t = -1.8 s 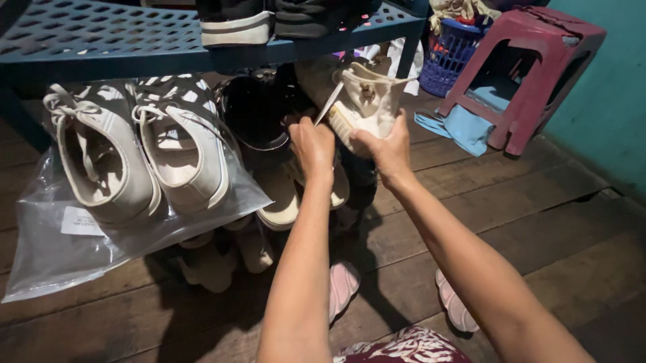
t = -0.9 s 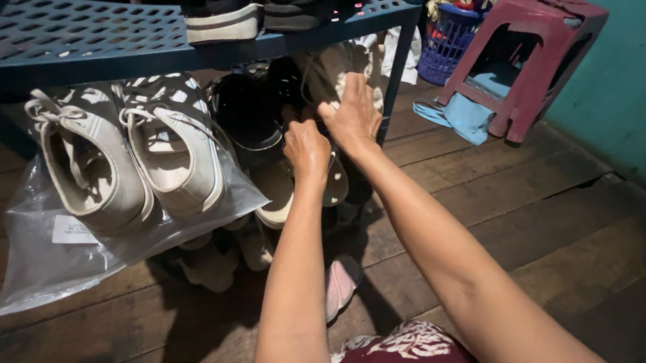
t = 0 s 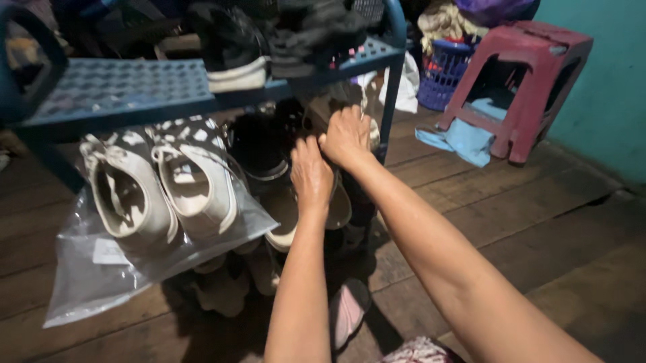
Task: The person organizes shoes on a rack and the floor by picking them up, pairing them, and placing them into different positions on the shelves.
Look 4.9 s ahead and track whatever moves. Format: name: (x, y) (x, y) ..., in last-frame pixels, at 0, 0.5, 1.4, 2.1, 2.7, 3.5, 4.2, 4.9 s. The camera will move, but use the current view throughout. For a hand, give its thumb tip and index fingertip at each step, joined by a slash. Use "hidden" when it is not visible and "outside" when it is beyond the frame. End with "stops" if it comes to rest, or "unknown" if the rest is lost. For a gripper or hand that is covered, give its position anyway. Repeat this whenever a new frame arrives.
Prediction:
cream lace-up sneaker: (353, 109) (347, 105) (344, 131) stops
pink child's slide: (475, 315) (475, 315) (475, 315) (474, 295) (461, 288) (297, 164) (240, 138) (237, 138)
left hand: (319, 150)/(317, 145) (316, 158)/(314, 155) (426, 180)/(445, 167) (452, 316)/(444, 312) (437, 295)/(440, 289) (272, 175)/(276, 171) (249, 184)/(266, 177) (238, 185)/(258, 175)
right hand: (321, 138)/(338, 122) (326, 128)/(342, 122) (459, 175)/(452, 168) (464, 327)/(484, 314) (457, 324)/(465, 305) (323, 201)/(316, 176) (251, 161)/(247, 141) (226, 172)/(250, 146)

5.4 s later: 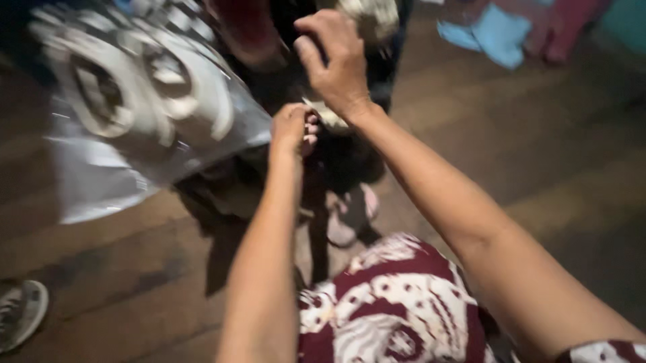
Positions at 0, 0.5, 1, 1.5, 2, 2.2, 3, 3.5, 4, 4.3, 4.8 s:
pink child's slide: (247, 30) (247, 30) (247, 30) (247, 30) (247, 30) (247, 30) (247, 30) outside (257, 24) (263, 25) (263, 19)
pink child's slide: (351, 214) (351, 214) (359, 209) (383, 203) (380, 118) (364, 80) (305, 4) outside outside outside outside
left hand: (295, 100)/(306, 105) (343, 162)/(340, 151) (354, 165)/(353, 156) (349, 151)/(348, 141) (310, 85)/(313, 78) (292, 69)/(297, 59) (289, 28)/(279, 3) (271, 11)/(259, 25) (250, 9)/(238, 20) (246, 27)/(244, 28) (257, 32)/(252, 30)
right hand: (301, 49)/(303, 30) (365, 207)/(371, 199) (342, 238)/(335, 233) (381, 223)/(368, 208) (419, 127)/(412, 121) (409, 96)/(401, 88) (329, 16)/outside outside outside outside (291, 3)/outside

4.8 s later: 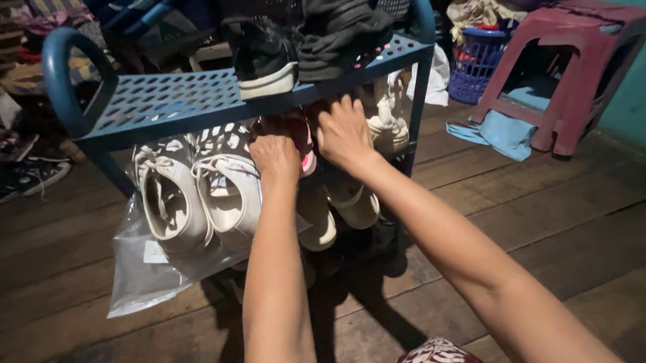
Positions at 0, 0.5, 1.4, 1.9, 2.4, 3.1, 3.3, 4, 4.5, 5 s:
pink child's slide: (296, 141) (299, 143) (305, 148) (310, 148) (307, 144) (290, 130) (287, 133) hidden hidden hidden
pink child's slide: (323, 121) (329, 113) (332, 132) (333, 132) (333, 133) (326, 109) (326, 107) hidden hidden hidden
left hand: (290, 149)/(286, 147) (291, 138)/(282, 121) (281, 131)/(283, 136) (282, 121)/(284, 123) (284, 136)/(284, 142) (297, 155)/(293, 151) (299, 168)/(295, 159) (320, 306)/(316, 300) (288, 308)/(276, 310) (255, 290)/(232, 294)
right hand: (320, 131)/(326, 123) (312, 122)/(323, 119) (319, 116)/(324, 113) unknown

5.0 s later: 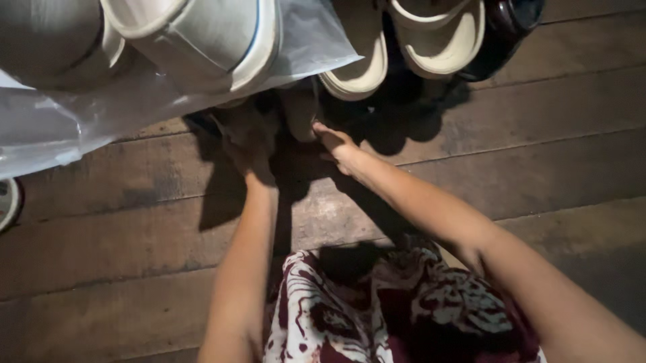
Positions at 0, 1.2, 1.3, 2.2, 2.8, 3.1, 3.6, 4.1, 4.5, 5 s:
beige two-strap sandal: (242, 126) (352, 205) (363, 212) stops
beige two-strap sandal: (301, 113) (394, 197) (402, 204) (406, 189) stops
pair of perforated slip-on shoes: hidden (262, 124) (262, 124) (262, 119) (288, 169) (298, 211) (305, 191) stops
left hand: (257, 131)/(230, 128) (363, 233)/(352, 225) (375, 241)/(362, 228) (266, 121)/(258, 112) (298, 225)/(290, 218) (293, 267)/(297, 254) (316, 218)/(307, 205) (320, 97)/(331, 84) (316, 99)/(323, 90) (359, 137)/(347, 139)
right hand: (317, 125)/(314, 128) (404, 243)/(398, 228) (411, 243)/(404, 231) (338, 148)/(332, 133) (332, 194)/(327, 171) (343, 186)/(338, 169) (408, 92)/(419, 77) (379, 81)/(387, 78) (369, 74)/(375, 69) (401, 123)/(412, 110)

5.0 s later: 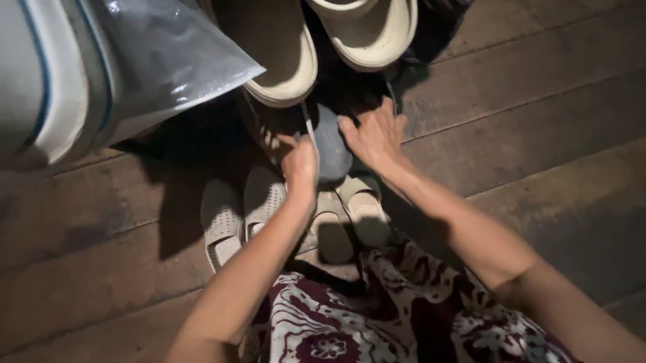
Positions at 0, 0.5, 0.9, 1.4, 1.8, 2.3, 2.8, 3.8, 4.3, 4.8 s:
gray clog: (331, 141) (350, 197) (360, 186) stops
gray clog: (370, 103) (393, 181) (399, 186) (399, 186) (399, 186) (399, 186) (399, 186) hidden hidden hidden
tan caged sandal: (278, 131) (303, 218) (305, 203) (301, 212) stops
tan caged sandal: hidden hidden hidden hidden (304, 139) (304, 138) (326, 179) (331, 188) stops
dusty pink strappy sandal: hidden hidden hidden hidden hidden hidden (399, 151) (412, 194) (418, 216) (418, 216)
black low-heeled sandal: hidden hidden hidden hidden hidden hidden (331, 79) hidden hidden (325, 103)
black low-heeled sandal: hidden hidden hidden hidden hidden hidden (377, 74) hidden hidden (364, 103)
left hand: (305, 141)/(295, 143) (362, 230)/(350, 211) (311, 186)/(306, 217) (294, 126)/(280, 118) (300, 129)/(292, 123) (308, 145)/(297, 147) (319, 199)/(308, 193) (320, 105)/(306, 96) (306, 109)/(293, 103) (316, 115)/(318, 120)
right hand: (342, 123)/(352, 106) (379, 220)/(384, 198) (408, 184)/(409, 182) (337, 90)/(340, 78) (324, 85)/(320, 73) (353, 79)/(357, 68) (401, 190)/(417, 177) (339, 91)/(343, 84) (344, 88)/(345, 81) (363, 89)/(366, 80)

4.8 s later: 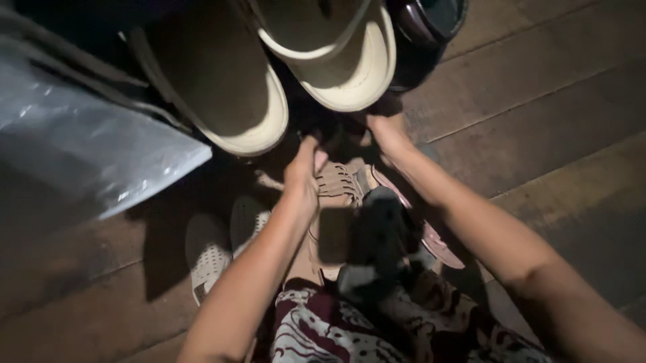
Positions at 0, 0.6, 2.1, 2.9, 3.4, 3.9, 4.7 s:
tan caged sandal: (305, 257) (305, 257) hidden hidden hidden hidden (301, 243)
tan caged sandal: (336, 217) (336, 217) (336, 217) (336, 217) (336, 217) (336, 217) (332, 202)
black low-heeled sandal: (321, 131) (412, 224) (323, 174) (309, 123) hidden hidden (320, 112)
black low-heeled sandal: (363, 121) (449, 202) (373, 144) (361, 111) hidden hidden (363, 101)
left hand: (312, 137)/(315, 140) (405, 231)/(389, 216) (312, 160)/(311, 155) (315, 119)/(305, 107) (317, 118)/(304, 101) (314, 104)/(301, 101) (314, 213)/(307, 207)
right hand: (361, 108)/(363, 97) (467, 218)/(467, 199) (380, 140)/(379, 129) (364, 93)/(358, 91) (365, 94)/(361, 96) (369, 96)/(361, 94) (353, 204)/(351, 174)

